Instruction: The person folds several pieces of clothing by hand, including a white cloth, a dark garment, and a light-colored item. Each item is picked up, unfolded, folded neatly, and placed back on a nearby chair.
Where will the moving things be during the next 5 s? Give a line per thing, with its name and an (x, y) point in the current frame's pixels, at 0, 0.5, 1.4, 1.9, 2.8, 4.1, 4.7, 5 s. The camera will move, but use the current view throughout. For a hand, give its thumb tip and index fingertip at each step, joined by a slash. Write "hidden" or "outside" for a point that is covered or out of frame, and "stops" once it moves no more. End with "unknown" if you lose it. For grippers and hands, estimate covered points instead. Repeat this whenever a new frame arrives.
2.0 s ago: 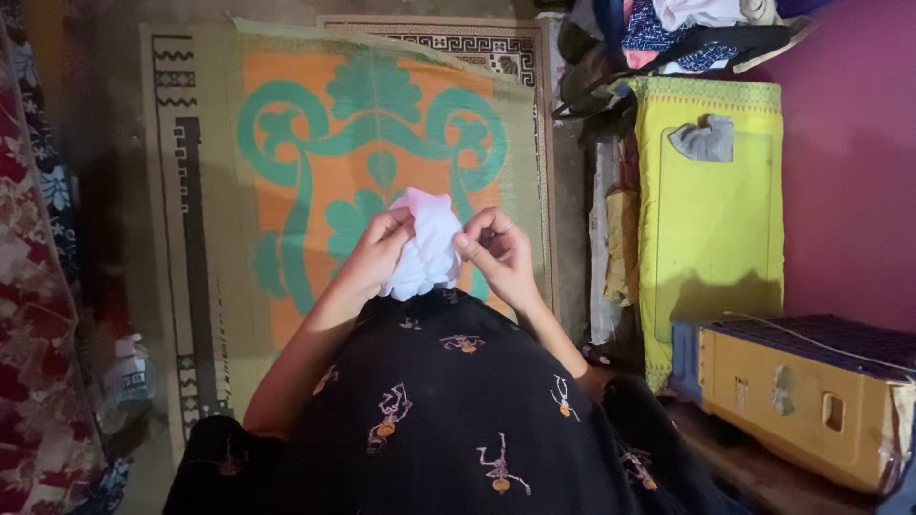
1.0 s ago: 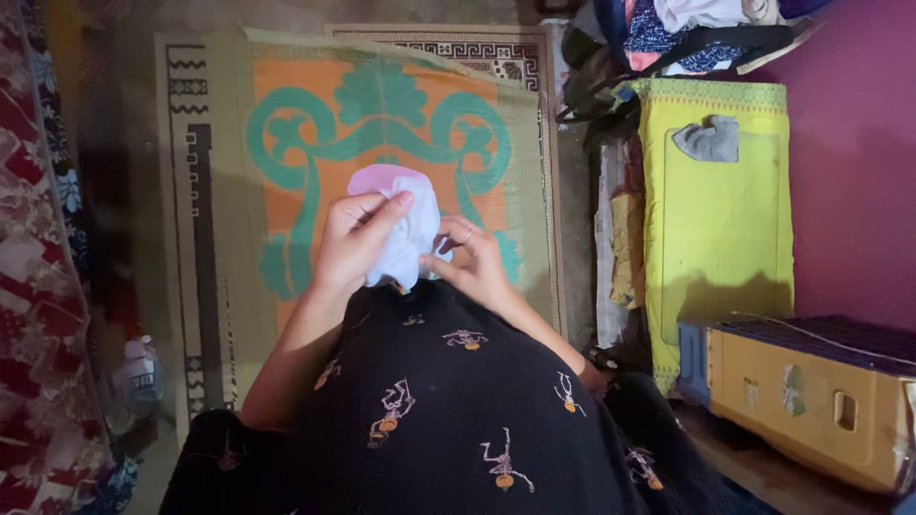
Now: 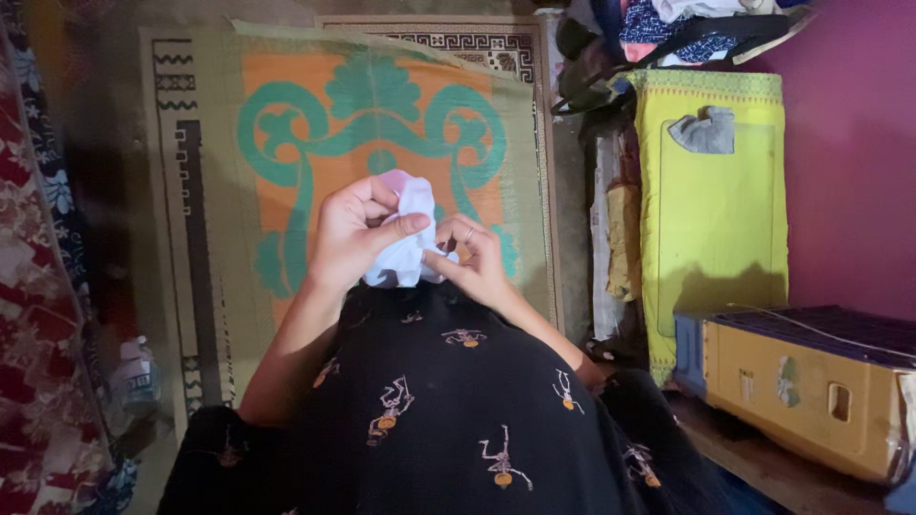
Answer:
white cloth garment: (406, 232) (382, 226) (420, 243) (321, 244) (333, 221) (420, 226) (498, 248) (447, 176)
left hand: (420, 221)/(398, 211) (363, 193)/(318, 175) (386, 262)/(451, 224) (216, 252)/(239, 207) (194, 215)/(208, 224) (361, 248)/(366, 259) (453, 263)/(452, 213) (447, 238)/(450, 184)
right hand: (424, 257)/(441, 247) (423, 266)/(431, 246) (433, 290)/(426, 224) (464, 289)/(471, 281) (468, 219)/(452, 210) (449, 264)/(452, 272) (483, 222)/(474, 223) (531, 211)/(517, 205)

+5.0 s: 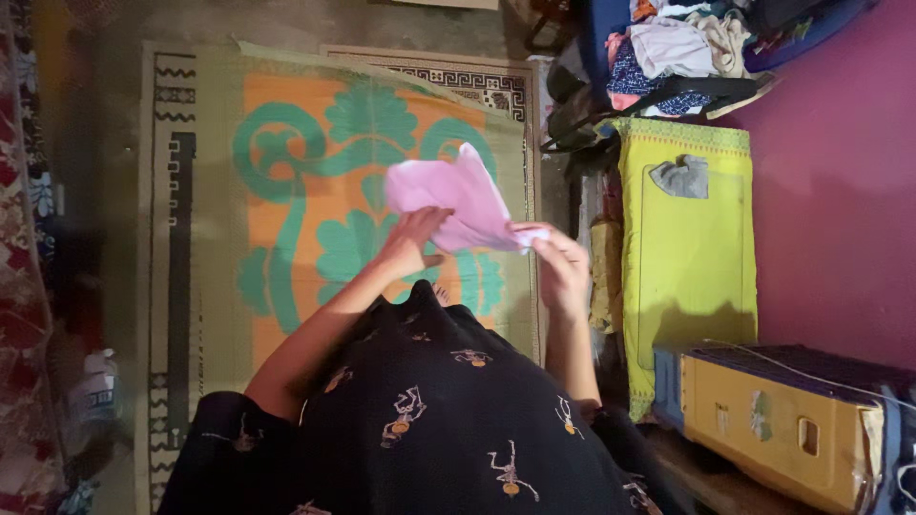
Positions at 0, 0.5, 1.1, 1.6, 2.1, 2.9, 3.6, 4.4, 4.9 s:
white cloth garment: (455, 203) (498, 252) (506, 197) (509, 215) (493, 253) (459, 239) (479, 210) (403, 218) (448, 208)
left hand: (446, 263)/(452, 210) (479, 280)/(480, 206) (472, 248)/(457, 216) (403, 211)/(409, 203) (498, 245)/(505, 205) (434, 225)/(466, 198) (466, 237)/(464, 221) (371, 179)/(382, 169) (438, 229)/(450, 193)
right hand: (533, 240)/(520, 235) (548, 215)/(531, 197) (601, 194)/(582, 174) (655, 199)/(647, 167) (516, 217)/(500, 220) (492, 253)/(517, 186) (492, 214)/(496, 207) (446, 267)/(446, 234) (471, 218)/(454, 198)

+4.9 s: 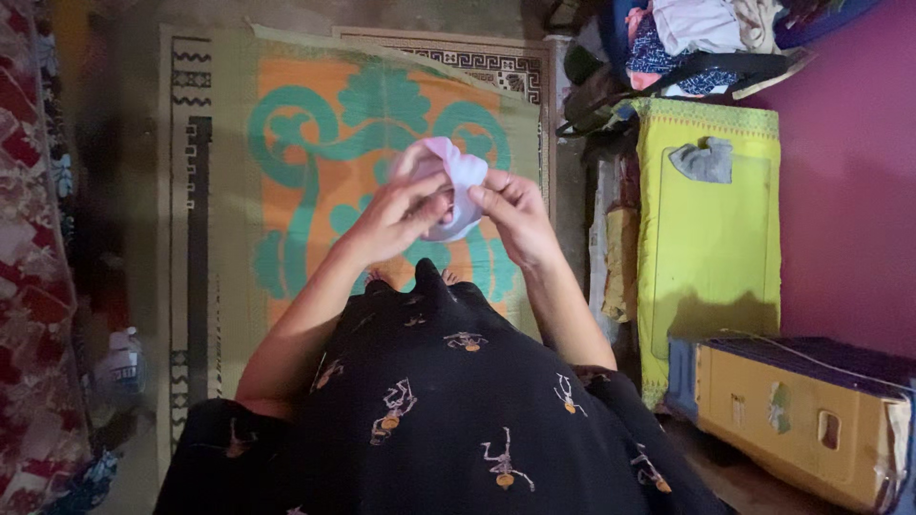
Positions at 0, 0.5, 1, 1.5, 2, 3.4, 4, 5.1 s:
white cloth garment: (451, 186) (484, 212) (531, 186) (522, 178) (513, 155) (462, 184) (385, 189) (424, 191)
left hand: (441, 207)/(454, 171) (429, 243)/(438, 229) (382, 234)/(374, 223) (325, 154)/(314, 139) (291, 128)/(274, 102) (258, 107)/(261, 104) (262, 61)/(277, 53) (401, 132)/(412, 43)
right hand: (474, 195)/(457, 175) (567, 182)/(554, 153) (742, 190)/(716, 145) (736, 201)/(761, 173) (714, 173)/(750, 170) (640, 243)/(648, 246) (519, 335)/(531, 308) (513, 322)/(520, 310)

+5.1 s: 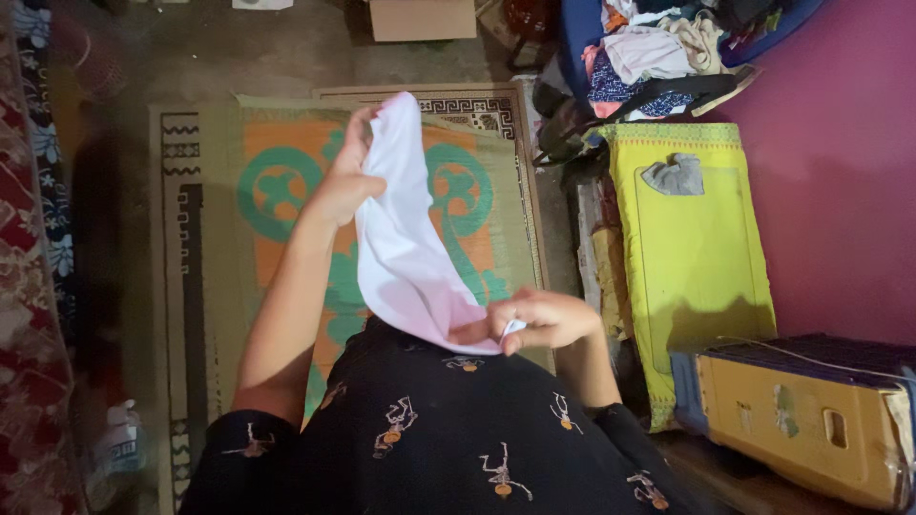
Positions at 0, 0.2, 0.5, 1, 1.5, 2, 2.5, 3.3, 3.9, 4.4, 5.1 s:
white cloth garment: (405, 240) (422, 252) (437, 274) (441, 270) (465, 253) (447, 264) (463, 243) (472, 252) (445, 240) (435, 245) (432, 238)
left hand: (379, 187)/(381, 108) (397, 215)/(427, 157) (412, 246)/(461, 210) (437, 251)/(467, 172) (427, 235)/(433, 221) (452, 289)/(453, 285) (417, 276)/(407, 264) (395, 275)/(378, 267) (365, 269)/(416, 258) (409, 281)/(417, 207) (441, 276)/(411, 211)
right hand: (502, 356)/(509, 344) (507, 312)/(520, 306) (501, 284)/(503, 266) (475, 278)/(476, 255) (480, 269)/(484, 247) (477, 274)/(478, 256) (513, 252)/(519, 238) (531, 239)/(541, 228) (502, 220)/(501, 208) (475, 214)/(472, 200) (433, 255)/(446, 229)

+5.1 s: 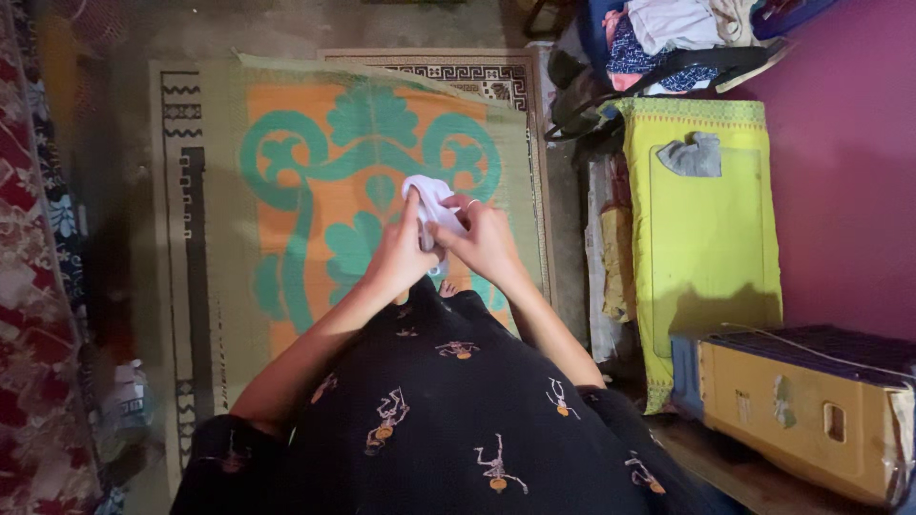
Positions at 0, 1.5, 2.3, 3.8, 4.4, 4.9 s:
white cloth garment: (432, 212) (455, 217) (494, 234) (403, 261) (420, 204) (425, 220)
left hand: (440, 251)/(412, 182) (378, 209)/(430, 200) (352, 228)/(373, 222) (401, 210)/(413, 206) (417, 193)/(439, 193) (423, 185)/(445, 190)
right hand: (432, 229)/(446, 202) (499, 226)/(495, 198) (588, 242)/(589, 218) (439, 337)/(410, 321) (445, 272)/(425, 253) (438, 225)/(440, 211)

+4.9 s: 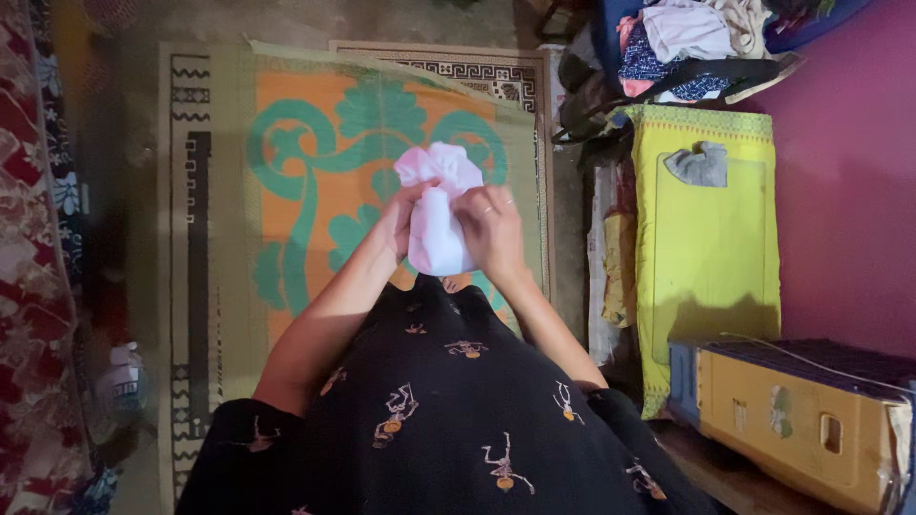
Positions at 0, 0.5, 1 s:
white cloth garment: (439, 212) (447, 203) (471, 220)
left hand: (438, 177)/(459, 183) (422, 171)/(444, 175) (418, 193)/(441, 203)
right hand: (453, 217)/(457, 202) (451, 237)/(466, 182) (492, 216)/(487, 193)

